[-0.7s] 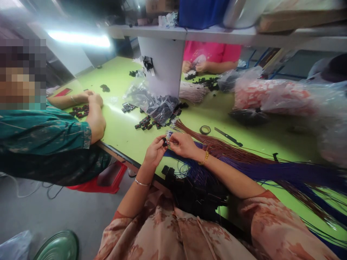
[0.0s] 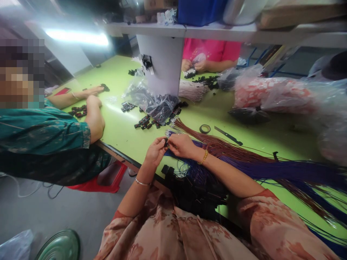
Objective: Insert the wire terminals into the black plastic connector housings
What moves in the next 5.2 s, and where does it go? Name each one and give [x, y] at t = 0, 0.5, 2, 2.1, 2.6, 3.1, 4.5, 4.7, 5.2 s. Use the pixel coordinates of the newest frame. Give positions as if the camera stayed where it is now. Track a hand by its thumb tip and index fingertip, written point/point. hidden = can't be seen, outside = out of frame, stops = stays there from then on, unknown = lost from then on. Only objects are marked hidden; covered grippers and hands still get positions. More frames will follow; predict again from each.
left hand: [166, 140]/[165, 139] [166, 139]/[164, 139] [170, 143]/[169, 142] [170, 143]/[168, 141] [169, 142]/[167, 140] [167, 140]/[166, 138] [229, 214]/[233, 207] [205, 178]/[207, 176] [156, 130]/[160, 130]
right hand: [170, 145]/[170, 146] [170, 143]/[171, 144] [184, 133]/[184, 131] [184, 132]/[184, 130] [178, 128]/[178, 129] [172, 139]/[173, 141] [172, 146]/[173, 148] [170, 151]/[170, 151] [170, 147]/[171, 148]

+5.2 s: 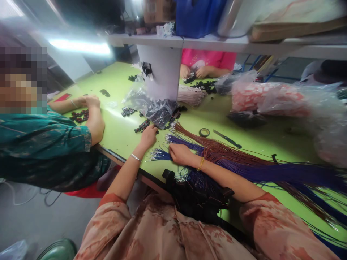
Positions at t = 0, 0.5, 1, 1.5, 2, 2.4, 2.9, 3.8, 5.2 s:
black plastic connector housing: [157, 131] [158, 140] [164, 145] [165, 146] [164, 145] [164, 146] [165, 147] stops
left hand: [156, 134]/[160, 134] [159, 141]/[158, 136] [164, 146]/[164, 141] [167, 148]/[164, 143] [165, 145]/[161, 142] [164, 146]/[162, 143] [165, 146]/[162, 142] [167, 146]/[162, 143] [167, 146]/[165, 143]
right hand: [171, 151]/[171, 152] [168, 148]/[169, 149] [169, 147]/[172, 150] [169, 147]/[172, 151] [170, 148]/[172, 151] [171, 149]/[172, 150] [170, 149]/[172, 151] [169, 149]/[170, 152] [167, 140]/[167, 141]

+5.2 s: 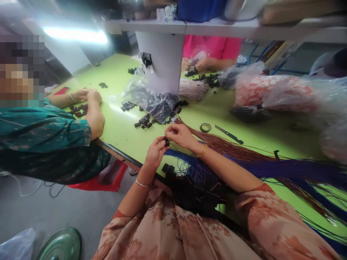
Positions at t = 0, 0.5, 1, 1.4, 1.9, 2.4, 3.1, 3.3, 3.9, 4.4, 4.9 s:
brown wire with metal terminal: hidden hidden hidden hidden hidden [229, 147] [227, 155] [226, 155] [227, 156] hidden hidden
left hand: [166, 141]/[165, 138] [164, 141]/[164, 137] [167, 142]/[164, 138] [167, 141]/[163, 139] [169, 142]/[166, 140] [169, 142]/[166, 139] [168, 140]/[168, 137] [168, 140]/[168, 137] [171, 142]/[170, 140] [187, 157]/[190, 153] [179, 147]/[183, 145]
right hand: [166, 134]/[167, 136] [170, 141]/[173, 144] [171, 142]/[172, 146] [170, 142]/[171, 145] [173, 137]/[173, 140] [176, 126]/[176, 125] [175, 142]/[176, 143] [175, 142]/[176, 143] [175, 144]/[175, 145] [178, 140]/[177, 143] [170, 145]/[170, 145]

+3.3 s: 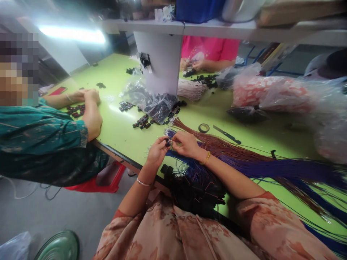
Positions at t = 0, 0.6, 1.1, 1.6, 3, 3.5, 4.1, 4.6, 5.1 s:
left hand: [167, 141]/[167, 138] [170, 143]/[168, 140] [186, 158]/[189, 154] [178, 148]/[182, 145] [163, 140]/[164, 135] [165, 143]/[164, 138] [165, 147]/[162, 144] [164, 144]/[162, 140] [164, 142]/[162, 137]
right hand: [174, 143]/[174, 144] [174, 145]/[174, 145] [177, 140]/[176, 144] [169, 145]/[169, 146] [169, 144]/[170, 145] [168, 146]/[168, 147] [171, 140]/[170, 143] [180, 132]/[180, 132] [179, 131]/[180, 132]

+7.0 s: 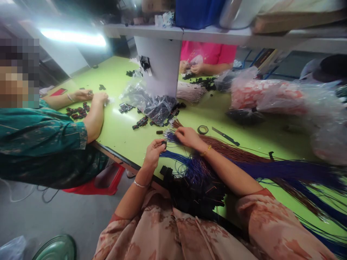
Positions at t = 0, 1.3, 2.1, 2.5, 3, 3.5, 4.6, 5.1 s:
black plastic connector housing: [159, 132] [159, 132] [159, 132] [159, 132] [159, 132] hidden [160, 144] [161, 145]
left hand: [168, 146]/[165, 141] [167, 143]/[165, 139] [166, 143]/[165, 139] [169, 145]/[166, 140] [195, 171]/[201, 165] [173, 142]/[178, 139] [160, 144]/[160, 140] [161, 145]/[160, 141]
right hand: [177, 136]/[176, 139] [169, 137]/[170, 138] [172, 140]/[173, 144] [171, 143]/[172, 147] [173, 139]/[174, 143] [167, 150]/[167, 153] [167, 148]/[168, 149] [167, 148]/[168, 149]

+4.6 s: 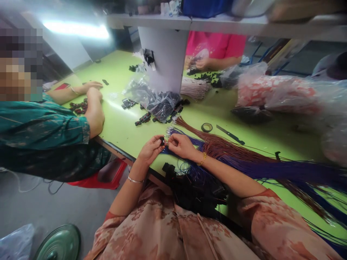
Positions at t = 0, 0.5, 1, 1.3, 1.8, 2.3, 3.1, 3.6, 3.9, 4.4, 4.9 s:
black plastic connector housing: [162, 141] [163, 142] [164, 144] [165, 146] [164, 144] [166, 142] [167, 142] stops
brown wire with metal terminal: hidden hidden hidden hidden [230, 147] [226, 151] [225, 155] [225, 155] [226, 155] [226, 155] hidden
left hand: [162, 141]/[162, 137] [163, 142]/[163, 137] [166, 144]/[163, 141] [166, 146]/[163, 143] [166, 143]/[164, 139] [167, 141]/[165, 138] [167, 142]/[167, 138] [169, 140]/[167, 138] stops
right hand: [169, 144]/[170, 146] [169, 145]/[171, 146] [168, 147]/[169, 149] [171, 142]/[171, 144] [183, 131]/[183, 132] [169, 138]/[170, 140] [172, 144]/[172, 144] [172, 143]/[173, 144] [172, 140]/[173, 142] [173, 143]/[173, 145] [181, 125]/[180, 126]

